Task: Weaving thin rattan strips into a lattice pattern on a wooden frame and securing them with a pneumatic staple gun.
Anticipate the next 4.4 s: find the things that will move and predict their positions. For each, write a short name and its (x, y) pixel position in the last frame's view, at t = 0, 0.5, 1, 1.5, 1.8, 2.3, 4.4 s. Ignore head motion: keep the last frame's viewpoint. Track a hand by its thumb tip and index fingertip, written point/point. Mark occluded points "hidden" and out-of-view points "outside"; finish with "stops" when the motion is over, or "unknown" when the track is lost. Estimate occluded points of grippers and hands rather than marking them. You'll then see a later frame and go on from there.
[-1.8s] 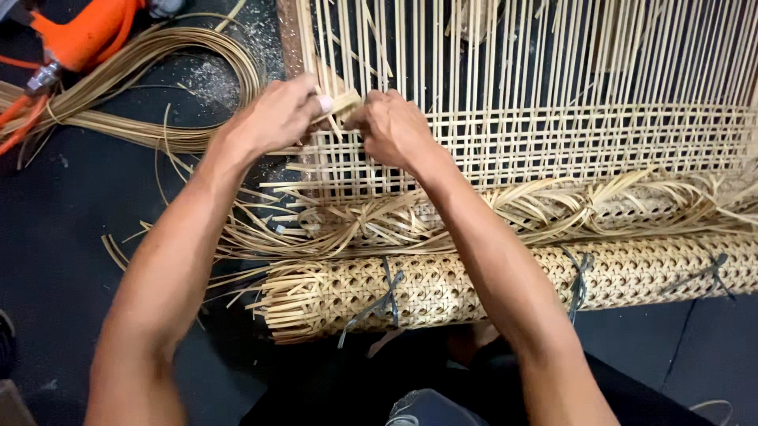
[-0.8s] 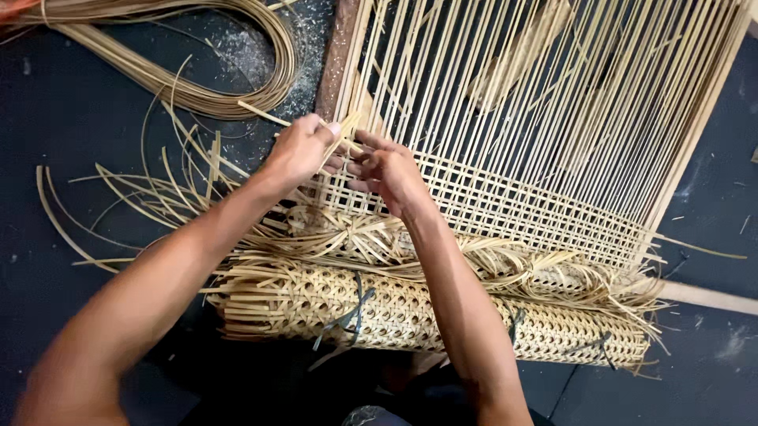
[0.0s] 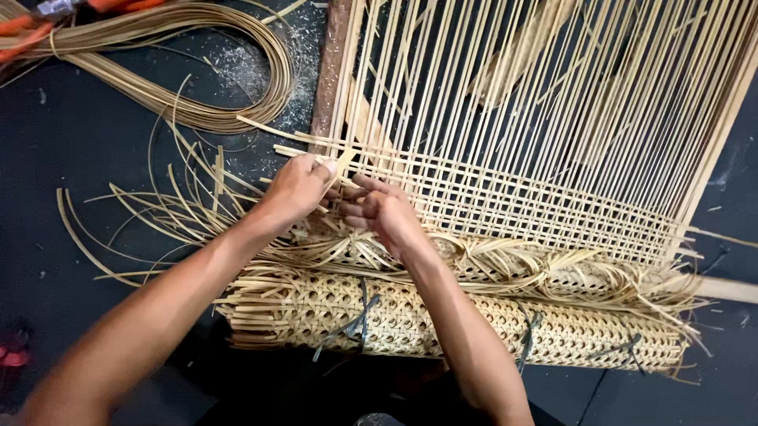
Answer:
short flat rattan piece: (343, 162) (342, 136) (324, 113) (321, 123) (322, 136) (321, 137) hidden
left hand: (330, 180)/(328, 192) (332, 145)/(334, 153) (314, 127)/(315, 131) (300, 129)/(308, 130) (317, 129)/(312, 133) (304, 123)/(303, 136) (352, 141)/(348, 158)
right hand: (363, 210)/(357, 180) (382, 183)/(372, 147) (369, 140)/(358, 123) (363, 121)/(350, 110) (353, 132)/(339, 124) (353, 148)/(347, 130) (581, 139)/(606, 90)

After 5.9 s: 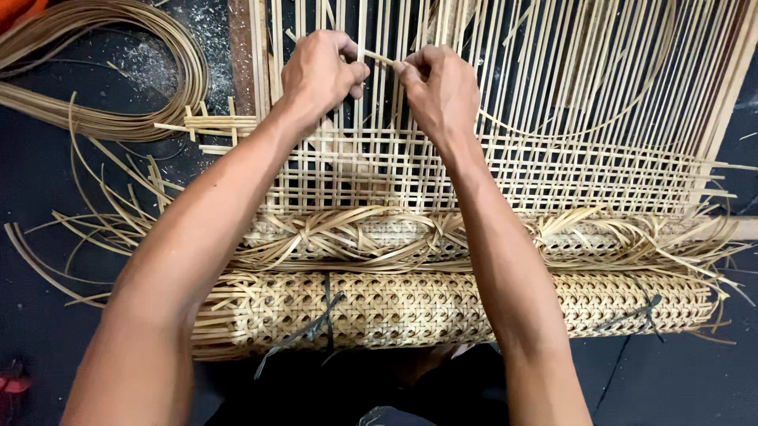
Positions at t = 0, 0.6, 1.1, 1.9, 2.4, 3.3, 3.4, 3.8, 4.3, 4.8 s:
long thin rattan strip: (488, 120) (478, 127) (469, 130) (462, 135) (455, 149) (443, 143) (443, 141) (450, 136) (442, 128) (450, 136)
left hand: (366, 67)/(357, 53) (356, 69)/(356, 55) (350, 77)/(351, 76) (337, 57)/(342, 58) (336, 57)/(337, 55) (306, 61)/(312, 63) (304, 62)/(310, 68) (296, 63)/(286, 47) (292, 62)/(295, 60) (264, 55)/(268, 51)
right hand: (397, 64)/(407, 75) (396, 71)/(399, 84) (379, 84)/(385, 85) (386, 87)/(384, 86) (384, 96)/(382, 94) (368, 94)/(366, 94) (366, 93)/(364, 93) (375, 98)/(375, 96) (365, 91)/(363, 92) (381, 99)/(373, 97)

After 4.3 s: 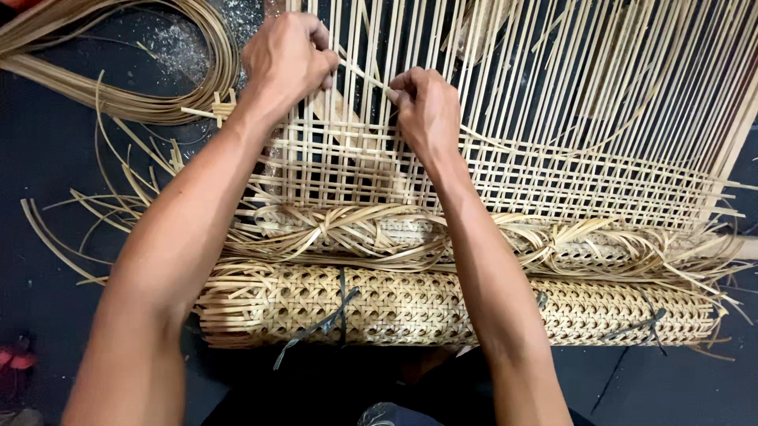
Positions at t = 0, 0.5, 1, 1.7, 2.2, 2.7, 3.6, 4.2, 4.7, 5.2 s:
long thin rattan strip: (471, 133) (479, 140) (478, 146) (478, 151) (473, 138) (479, 129) (425, 95) (424, 93) (421, 90) (427, 92)
left hand: (327, 56)/(330, 54) (299, 47)/(304, 44) (314, 43)/(306, 26) (310, 48)/(308, 36) (298, 43)/(306, 36) (245, 28)/(257, 31) (253, 27)/(268, 21) (272, 68)/(253, 34) (270, 65)/(274, 36) (245, 42)/(261, 56)
right hand: (397, 90)/(394, 91) (412, 99)/(404, 97) (406, 101)/(405, 99) (408, 102)/(405, 101) (406, 93)/(396, 94) (401, 91)/(408, 82) (288, 54)/(289, 62) (294, 56)/(288, 62) (295, 46)/(292, 57) (277, 49)/(285, 60)

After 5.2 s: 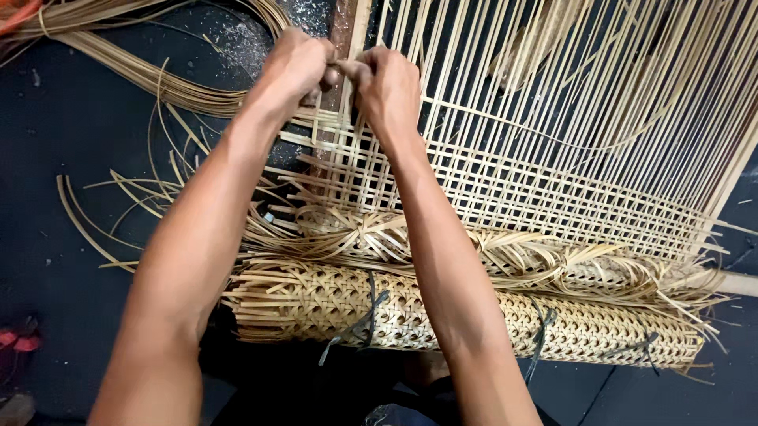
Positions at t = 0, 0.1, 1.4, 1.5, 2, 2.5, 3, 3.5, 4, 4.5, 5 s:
long thin rattan strip: (488, 117) (487, 116) (493, 156) (492, 162) (480, 156) (477, 158) (481, 158) (472, 151) stops
left hand: (330, 53)/(342, 67) (324, 61)/(335, 65) (303, 92)/(319, 99) (304, 92)/(328, 100) (308, 95)/(324, 118) (330, 117)/(327, 135) (319, 113)/(326, 111) (301, 108)/(323, 119) (319, 123)/(328, 114) (315, 125)/(327, 114) (307, 115)/(320, 91)
right hand: (350, 61)/(354, 71) (351, 63)/(351, 75) (433, 141)/(444, 124) (392, 138)/(387, 114) (376, 124)/(369, 117) (382, 141)/(362, 132) (373, 138)/(356, 136) (379, 157)/(357, 121) (380, 154)/(356, 124) (378, 153)/(357, 123) (374, 157)/(356, 116)

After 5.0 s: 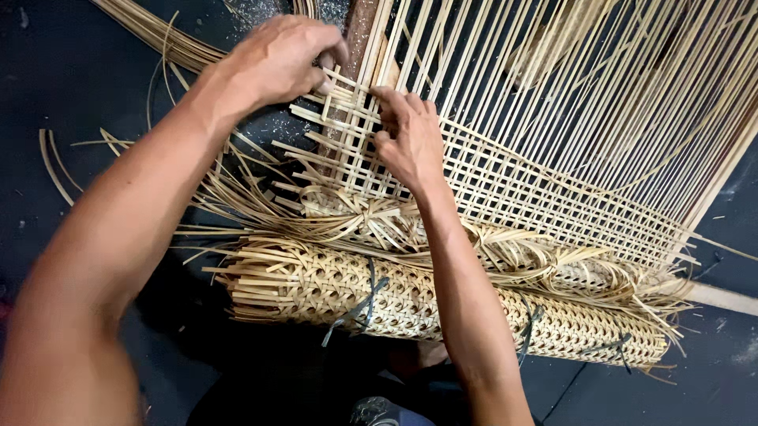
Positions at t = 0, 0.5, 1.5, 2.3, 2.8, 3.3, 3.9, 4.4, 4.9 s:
left hand: (323, 88)/(338, 63) (318, 72)/(333, 79) (330, 72)/(334, 49) (318, 78)/(345, 83) (321, 94)/(329, 70) (320, 88)/(331, 90) (324, 98)/(331, 89) (324, 96)/(333, 86) (317, 97)/(322, 96)
right hand: (388, 139)/(373, 94) (389, 138)/(372, 99) (477, 130)/(482, 143) (374, 110)/(375, 90) (364, 130)/(364, 102) (373, 136)/(366, 113) (378, 137)/(368, 110) (370, 135)/(362, 94) (362, 122)/(355, 93)

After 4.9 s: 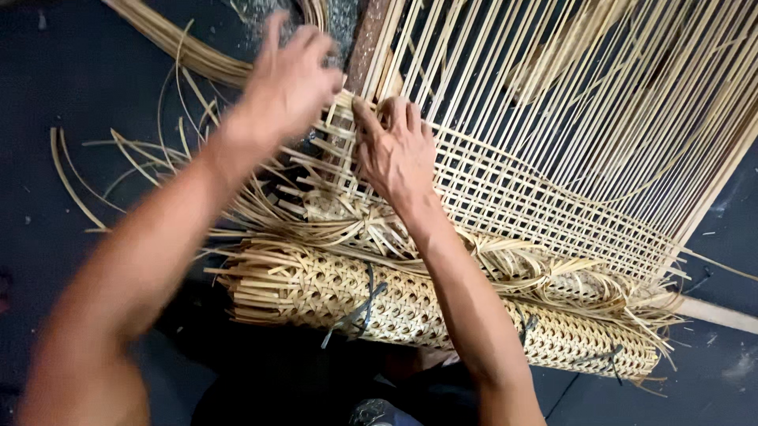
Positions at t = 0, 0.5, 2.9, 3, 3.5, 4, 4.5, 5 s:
orange pneumatic staple gun: hidden hidden hidden outside (355, 32) (350, 39) (342, 43) (295, 28)
left hand: (324, 105)/(329, 104) (353, 163)/(356, 124) (355, 151)/(351, 102) (358, 152)/(351, 102) (362, 155)/(357, 108) (362, 154)/(355, 106) (365, 155)/(356, 106) (361, 150)/(354, 104)

